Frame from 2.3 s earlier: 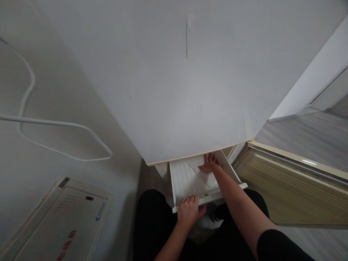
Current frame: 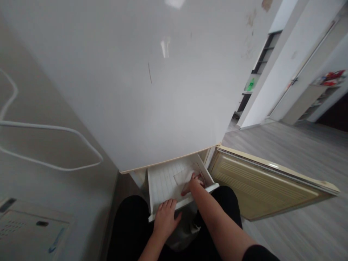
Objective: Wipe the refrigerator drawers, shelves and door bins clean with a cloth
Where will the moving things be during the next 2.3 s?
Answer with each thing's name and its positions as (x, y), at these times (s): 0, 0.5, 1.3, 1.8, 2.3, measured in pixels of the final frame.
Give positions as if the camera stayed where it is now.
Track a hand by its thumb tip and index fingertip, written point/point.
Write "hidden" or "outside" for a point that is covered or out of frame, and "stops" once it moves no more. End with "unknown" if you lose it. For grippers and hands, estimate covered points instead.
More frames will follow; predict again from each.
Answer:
left hand: (179, 211)/(178, 204) (178, 214)/(178, 201) (168, 210)/(164, 197) (167, 209)/(163, 202) (163, 204)/(161, 198)
right hand: (183, 197)/(190, 177) (184, 197)/(190, 177) (183, 197)/(190, 177) (182, 195)/(191, 174) (185, 179)/(190, 166)

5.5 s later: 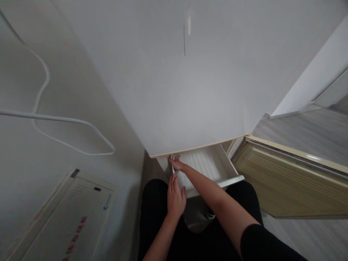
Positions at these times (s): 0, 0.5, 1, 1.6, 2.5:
white cleaning cloth: hidden (180, 175) (200, 168) (222, 159) (220, 153)
left hand: (182, 187)/(178, 177) (181, 188)/(177, 176) (180, 189)/(183, 184) stops

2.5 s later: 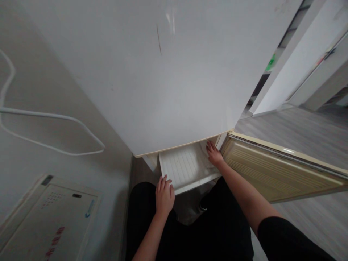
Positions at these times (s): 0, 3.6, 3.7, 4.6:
white cleaning cloth: (207, 150) hidden hidden (215, 167)
left hand: (170, 186)/(172, 182) (163, 183)/(163, 179) stops

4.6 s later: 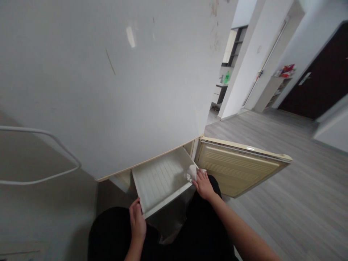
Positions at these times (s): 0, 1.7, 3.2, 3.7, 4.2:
white cleaning cloth: (193, 173) (207, 172) (203, 177) (190, 188) (159, 209)
left hand: (138, 205)/(140, 201) (148, 205)/(143, 202) (154, 210)/(147, 209) (161, 212)/(157, 201) (159, 212)/(158, 203)
right hand: (191, 182)/(192, 176) (202, 179)/(199, 180) (200, 173)/(195, 172) (182, 189)/(182, 187) (151, 214)/(150, 210)

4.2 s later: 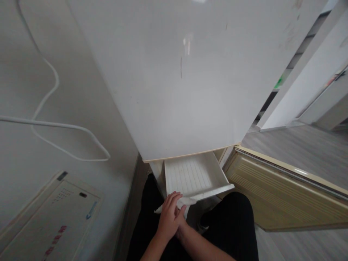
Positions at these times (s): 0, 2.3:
white cleaning cloth: (182, 203) (218, 193)
left hand: (183, 205)/(183, 197) (190, 219)/(202, 204)
right hand: (176, 205)/(174, 200) (210, 191)/(209, 188)

